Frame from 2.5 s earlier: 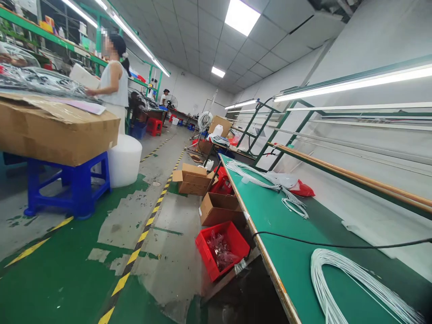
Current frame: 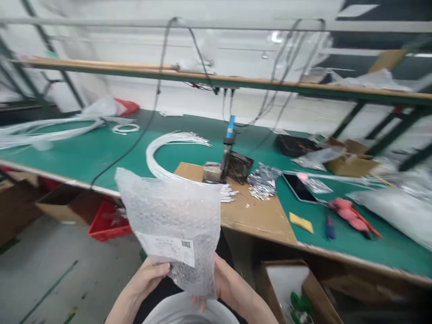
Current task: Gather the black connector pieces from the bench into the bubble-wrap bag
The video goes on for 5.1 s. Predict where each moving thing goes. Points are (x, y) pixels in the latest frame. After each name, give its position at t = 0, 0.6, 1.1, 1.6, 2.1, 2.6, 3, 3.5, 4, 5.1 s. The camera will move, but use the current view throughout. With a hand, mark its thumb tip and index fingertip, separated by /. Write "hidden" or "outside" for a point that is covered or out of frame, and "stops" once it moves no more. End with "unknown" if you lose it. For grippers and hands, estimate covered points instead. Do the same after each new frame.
bubble-wrap bag with white label: (177, 229) (109, 238) (63, 179) (103, 158) (102, 162) (100, 151) (77, 128) (59, 107) (61, 105) (51, 125)
pile of black connector pieces: hidden (141, 269) (124, 207) (149, 173) (148, 173) (123, 177) (109, 167) (97, 158) stops
right hand: (210, 251)/(182, 271) (149, 241)/(138, 259) (94, 188)/(99, 185) (118, 140)/(132, 153) (118, 151)/(126, 152) (115, 141)/(120, 145) (95, 117)/(99, 122) (77, 98)/(82, 105) (80, 98)/(81, 101) (50, 107)/(56, 120)

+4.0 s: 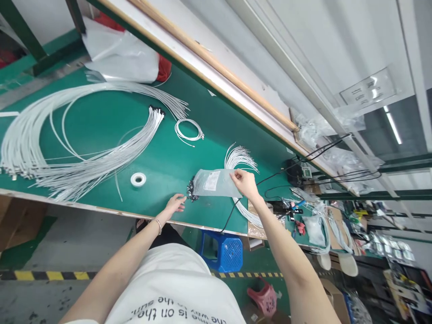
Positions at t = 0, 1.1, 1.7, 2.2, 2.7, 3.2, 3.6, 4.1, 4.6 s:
bubble-wrap bag with white label: (215, 183) (201, 198) (184, 206) (149, 204) (147, 199) (165, 187) (170, 175) (168, 185) (168, 181)
pile of black connector pieces: (192, 190) (192, 190) (192, 190) (192, 190) (195, 186) (198, 185) (199, 182) stops
left hand: (186, 197)/(185, 198) (194, 192)/(188, 195) (179, 213)/(184, 197) (174, 220)/(179, 216) (172, 204)/(174, 194) (186, 188)/(190, 185) (187, 178)/(189, 176) (188, 218)/(189, 224) (190, 192)/(184, 191)
right hand: (230, 174)/(235, 182) (237, 211)/(232, 215) (190, 223)/(191, 206) (174, 216)/(164, 205) (192, 192)/(192, 187) (202, 181)/(201, 177) (193, 198)/(190, 193) (199, 201)/(197, 195) (198, 202)/(196, 197)

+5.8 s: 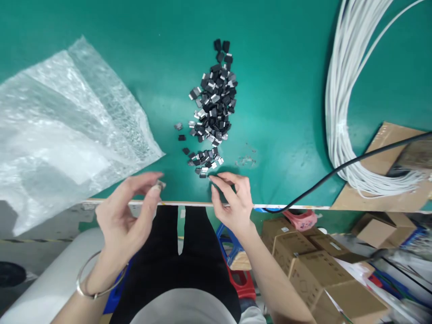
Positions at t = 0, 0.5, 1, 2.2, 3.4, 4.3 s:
left hand: (157, 190)/(160, 180) (199, 208)/(213, 213) (202, 198)/(205, 204) (202, 198)/(203, 196) (203, 197)/(211, 191) (202, 196)/(210, 190)
right hand: (215, 188)/(208, 176) (207, 198)/(203, 185) (197, 214)/(189, 206) (199, 219)/(189, 207) (205, 209)/(195, 199) (201, 213)/(191, 201)

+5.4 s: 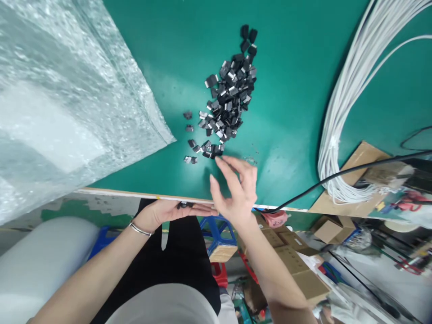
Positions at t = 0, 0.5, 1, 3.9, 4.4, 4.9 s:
left hand: (199, 190)/(212, 191) (198, 188)/(216, 187) (200, 192)/(212, 194) (194, 187)/(205, 179) (191, 188)/(207, 198) unknown
right hand: (212, 180)/(212, 165) (212, 177)/(211, 160) (208, 195)/(205, 182) (189, 190)/(182, 182) (189, 151)/(185, 142) (185, 155)/(182, 142)

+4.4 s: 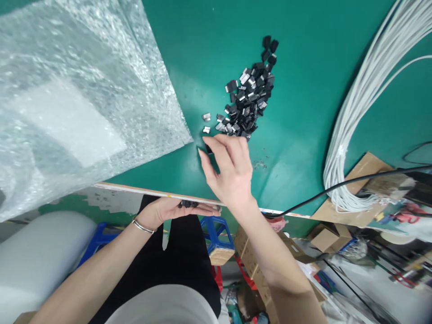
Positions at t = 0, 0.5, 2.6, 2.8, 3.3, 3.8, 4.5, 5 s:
right hand: (205, 151)/(203, 142) (202, 155)/(201, 142) (211, 197)/(207, 182) (210, 197)/(204, 184) (200, 203)/(196, 191) (210, 201)/(205, 189) (219, 193)/(214, 183) (215, 194)/(210, 179)

